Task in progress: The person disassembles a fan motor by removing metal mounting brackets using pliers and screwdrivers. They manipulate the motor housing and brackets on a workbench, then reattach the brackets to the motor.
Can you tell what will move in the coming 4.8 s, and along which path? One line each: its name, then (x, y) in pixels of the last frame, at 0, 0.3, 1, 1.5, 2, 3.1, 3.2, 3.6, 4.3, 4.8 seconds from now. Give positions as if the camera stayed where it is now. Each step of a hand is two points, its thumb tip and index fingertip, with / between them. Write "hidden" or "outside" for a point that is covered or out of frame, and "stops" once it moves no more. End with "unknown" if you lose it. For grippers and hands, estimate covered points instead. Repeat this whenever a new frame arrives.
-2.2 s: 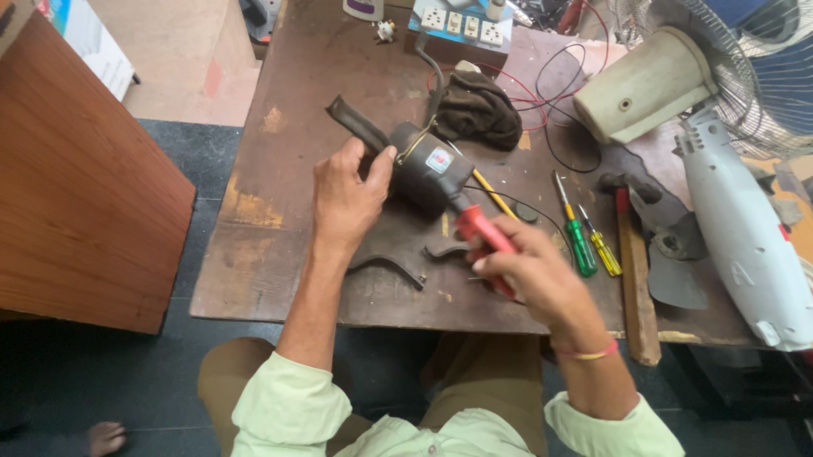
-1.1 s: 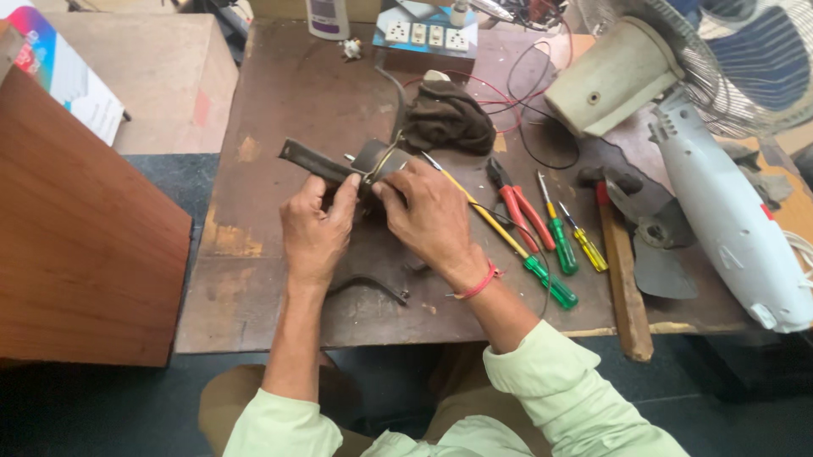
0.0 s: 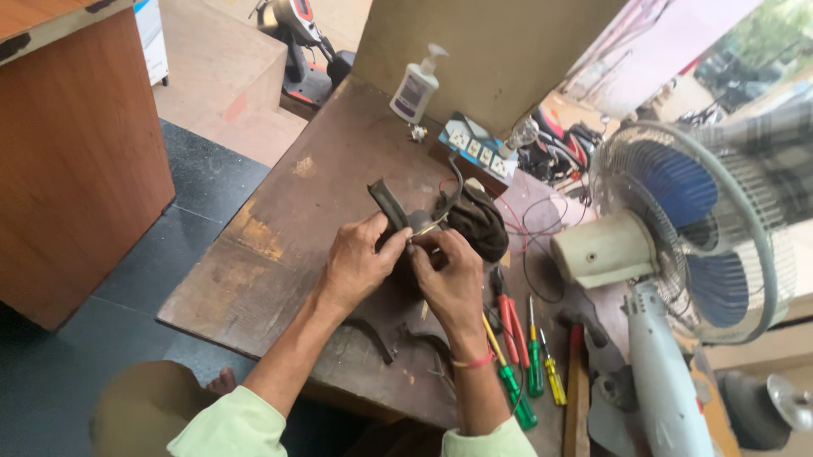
black cylindrical fan motor: (424, 234) (429, 231) (434, 230) (435, 229) (448, 243) (440, 242) (439, 242) (447, 237) (446, 234) (442, 227)
curved metal mounting bracket: (389, 206) (393, 200) (398, 196) (400, 195) (390, 201) (375, 193) (374, 194) (390, 191) (401, 197) (402, 195)
left hand: (408, 231)/(396, 228) (410, 229)/(392, 230) (416, 226)/(395, 231) (415, 228)/(395, 230) (413, 230)/(398, 228) (394, 223)/(373, 232) (394, 222)/(373, 232) (412, 220)/(396, 220) (421, 221)/(404, 225) (421, 221)/(405, 225)

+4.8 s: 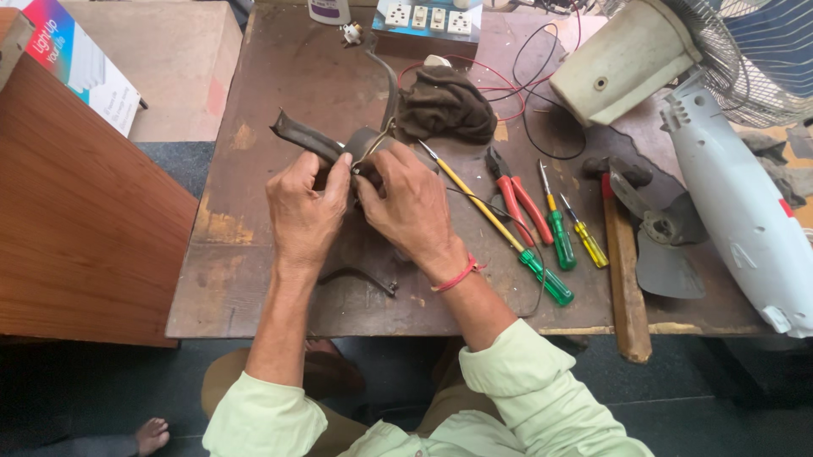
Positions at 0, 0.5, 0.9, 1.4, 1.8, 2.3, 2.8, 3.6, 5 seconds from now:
black cylindrical fan motor: (373, 154) (400, 154) (374, 171) (383, 167) (377, 169) (383, 152) (380, 155) (389, 156) (399, 172)
curved metal mounting bracket: (310, 140) (311, 135) (287, 166) (284, 157) (297, 154) (320, 136) (325, 133) (321, 136) (333, 144)
left hand: (346, 158)/(333, 170) (345, 168)/(329, 173) (321, 163)/(316, 169) (319, 173)/(315, 183) (338, 170)/(322, 179) (352, 152)/(335, 170) (357, 156)/(337, 176) (356, 156)/(341, 173) (358, 166)/(346, 179)
right hand: (361, 180)/(369, 170) (380, 181)/(383, 163) (350, 190)/(358, 196) (352, 180)/(367, 190) (356, 186)/(366, 191) (363, 174)/(369, 165) (363, 178)/(375, 169) (371, 179)/(376, 172) (399, 231)/(400, 218)

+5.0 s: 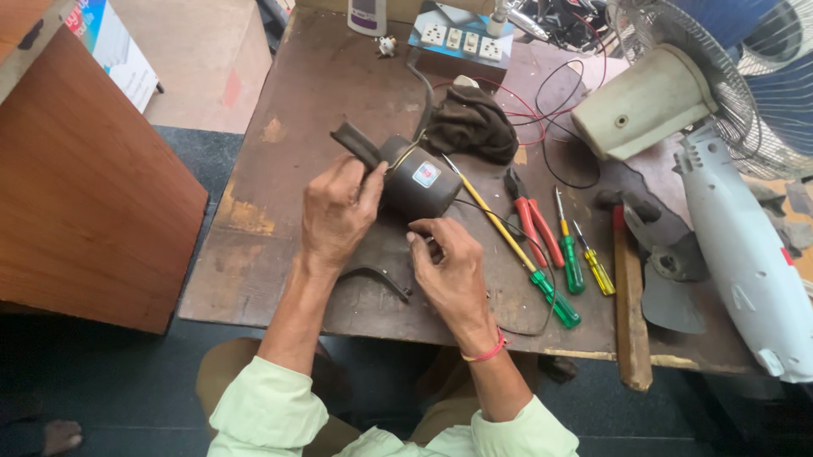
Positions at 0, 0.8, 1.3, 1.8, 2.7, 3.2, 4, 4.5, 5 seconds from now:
curved metal mounting bracket: (360, 145) (313, 185) (313, 231) (309, 224) (297, 223) (265, 223) (271, 222) stops
left hand: (381, 168)/(367, 179) (341, 201)/(334, 212) (337, 242)/(325, 257) (325, 238)/(320, 247) (315, 223)/(314, 227) (292, 228)/(288, 230) (310, 229)/(302, 239) (311, 230)/(301, 240) (314, 234)/(303, 245)
right hand: (413, 234)/(414, 223) (387, 196)/(386, 183) (391, 234)/(390, 228) (391, 263)/(389, 257) (347, 244)/(337, 229) (388, 294)/(395, 285) (356, 255)/(349, 242) (333, 251)/(327, 239) (336, 253)/(330, 242)

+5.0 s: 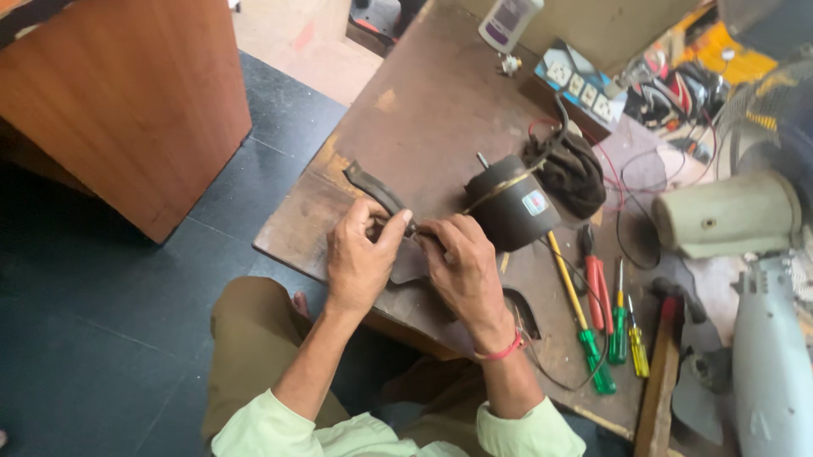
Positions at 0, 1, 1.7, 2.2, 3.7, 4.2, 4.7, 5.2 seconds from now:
red-handled pliers: (594, 275) (594, 275) (594, 275) (594, 275) (594, 275) (595, 265) (638, 276) (552, 277)
black cylindrical fan motor: (512, 204) (512, 204) (512, 204) (512, 204) (494, 201) (498, 218) (519, 218) (529, 223)
curved metal mounting bracket: (377, 193) (371, 190) (323, 197) (320, 196) (422, 241) stops
left hand: (406, 214)/(389, 220) (391, 214)/(377, 217) (337, 216)/(322, 221) (347, 218)/(336, 220) (533, 139)/(520, 124) (535, 168)/(527, 153) (551, 180)/(545, 167) (573, 178)/(560, 171)
right hand: (422, 240)/(424, 228) (417, 244)/(415, 229) (414, 265)/(424, 256) (419, 274)/(422, 256) (642, 292)/(645, 284) (573, 280)/(594, 279) (602, 298)/(612, 274) (548, 312)/(528, 275)

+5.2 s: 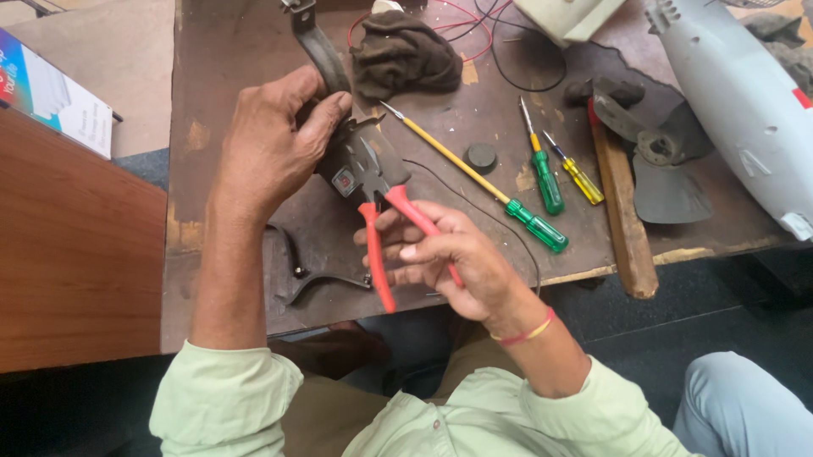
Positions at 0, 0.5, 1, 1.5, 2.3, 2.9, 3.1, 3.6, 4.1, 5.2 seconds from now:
red-handled pliers: (391, 213) (394, 192) (394, 186) (393, 198) (391, 195) (396, 189) (399, 195) (391, 200) stops
black cylindrical fan motor: (358, 165) (350, 165) (355, 168) (347, 171) (347, 172) (348, 177) stops
left hand: (344, 97)/(334, 97) (346, 94)/(334, 92) (349, 94)/(327, 98) (338, 107)/(317, 110) (339, 103)/(315, 109) (341, 100)/(315, 106) (339, 102)/(316, 107) (338, 105)/(318, 107) (336, 103)/(315, 107) (343, 105)/(324, 105)
right hand: (410, 250)/(379, 222) (418, 220)/(386, 195) (397, 228)/(398, 207) (423, 220)/(390, 207) (418, 220)/(395, 205) (391, 217)/(396, 209) (400, 212)/(392, 203) (417, 220)/(401, 214) (415, 223)/(394, 209) (414, 229)/(387, 202)

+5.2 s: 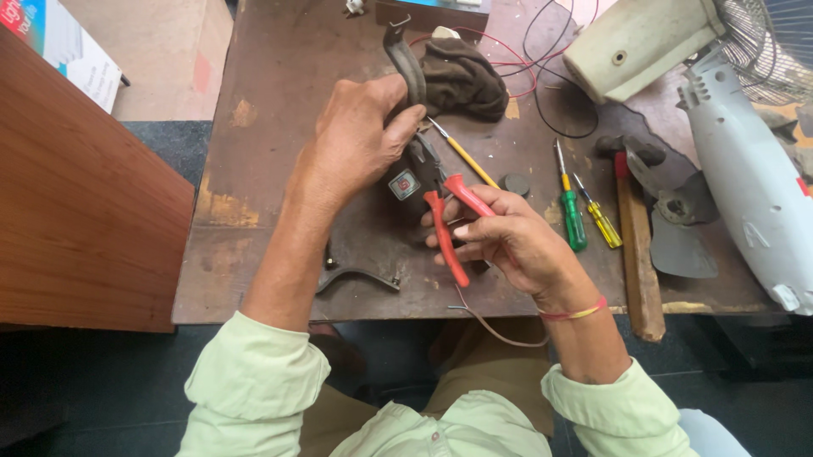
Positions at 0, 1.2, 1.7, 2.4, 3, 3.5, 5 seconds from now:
red-handled pliers: (450, 203) (448, 194) (454, 195) (449, 183) (457, 194) (453, 192) (529, 158)
left hand: (421, 108)/(402, 106) (417, 96)/(396, 93) (420, 98)/(399, 93) (418, 103)/(395, 101) (419, 104)/(398, 99) (423, 105)/(403, 100) (394, 119)/(387, 112)
right hand: (465, 232)/(437, 205) (467, 223)/(443, 200) (477, 223)/(453, 205) (465, 229)/(457, 200) (480, 224)/(461, 205) (481, 220)/(449, 197) (413, 133)/(414, 135)

